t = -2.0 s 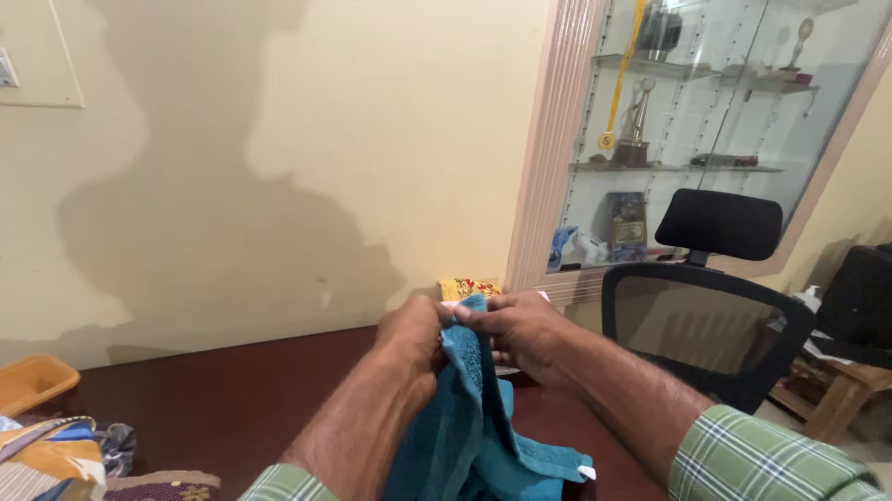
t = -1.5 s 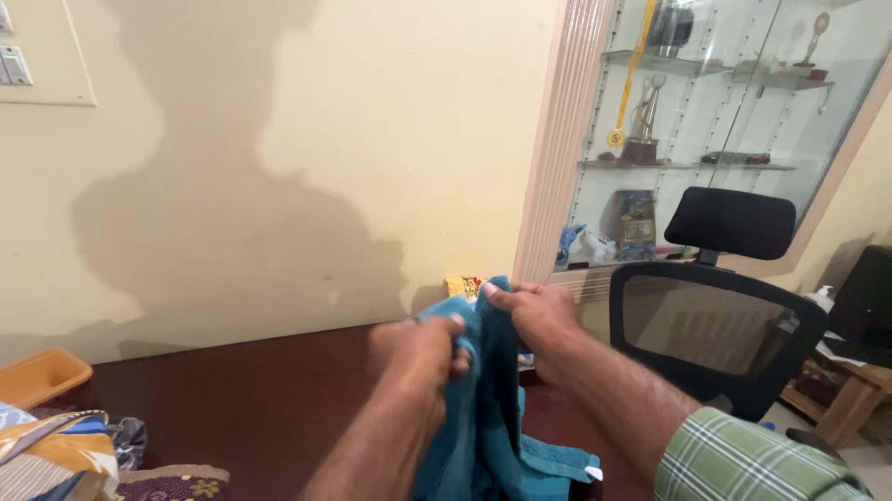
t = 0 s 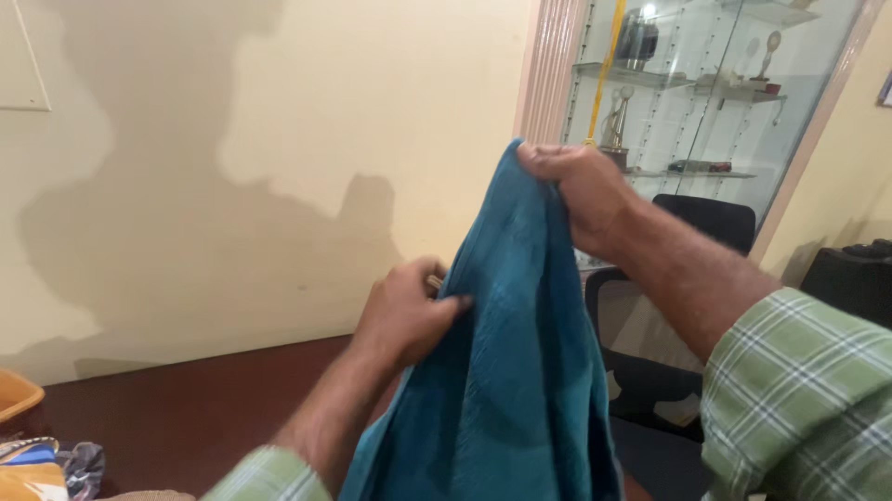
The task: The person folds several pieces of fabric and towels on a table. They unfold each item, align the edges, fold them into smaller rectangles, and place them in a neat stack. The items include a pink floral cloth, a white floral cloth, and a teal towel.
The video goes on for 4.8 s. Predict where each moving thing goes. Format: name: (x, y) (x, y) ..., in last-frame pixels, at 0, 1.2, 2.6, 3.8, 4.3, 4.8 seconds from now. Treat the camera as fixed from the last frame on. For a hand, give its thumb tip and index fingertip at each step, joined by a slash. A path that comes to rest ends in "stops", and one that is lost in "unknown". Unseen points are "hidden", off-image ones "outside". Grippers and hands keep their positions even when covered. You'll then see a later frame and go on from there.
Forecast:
teal towel: (502, 355) (484, 330) (506, 324) (491, 332) (488, 351) (440, 398)
left hand: (465, 299)/(450, 287) (394, 318)/(407, 296) (434, 318)/(426, 324) (384, 323)/(381, 317) (408, 290)/(398, 302) (398, 286)/(405, 293)
right hand: (524, 149)/(505, 173) (555, 121)/(530, 115) (546, 122)/(526, 118) (530, 182)/(532, 182) (510, 185)/(542, 165) (442, 286)/(430, 266)

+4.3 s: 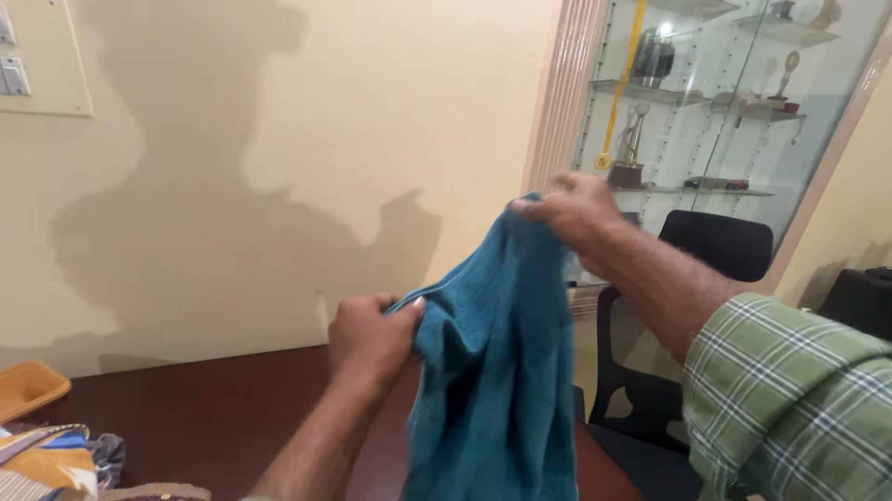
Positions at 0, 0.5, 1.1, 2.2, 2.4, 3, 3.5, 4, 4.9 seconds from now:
teal towel: (495, 362) (447, 407) (450, 410) (479, 337) (466, 330) (442, 323) (461, 326) (434, 319) (437, 324)
left hand: (417, 301)/(407, 312) (407, 296)/(414, 303) (409, 284)/(426, 293) (365, 340)/(374, 345) (334, 258)/(346, 266) (321, 191)/(327, 197) (328, 189)/(341, 205) (303, 162)/(306, 203) (352, 177)/(365, 183)
right hand: (517, 201)/(549, 182) (451, 297)/(439, 277) (453, 288)/(445, 267) (522, 205)/(502, 188) (545, 198)/(535, 188) (561, 180)/(555, 172) (575, 187)/(581, 176) (568, 165)/(536, 177) (580, 169)/(556, 182)

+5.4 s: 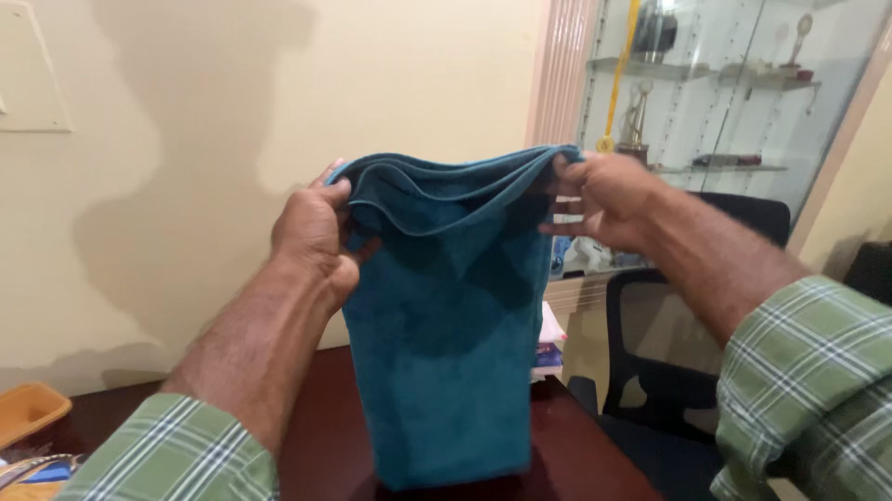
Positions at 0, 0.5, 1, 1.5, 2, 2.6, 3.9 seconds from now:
teal towel: (446, 320) (444, 372) (456, 471) outside (454, 477) (454, 492) (447, 403)
left hand: (346, 182)/(348, 160) (361, 286)/(335, 299) (354, 414)/(349, 435) outside (341, 443)/(328, 454) (396, 478)/(397, 497) (371, 316)/(373, 330)
right hand: (549, 156)/(538, 173) (548, 273)/(549, 287) (542, 402)/(544, 421) outside (556, 440)/(552, 445) outside (518, 313)/(513, 327)

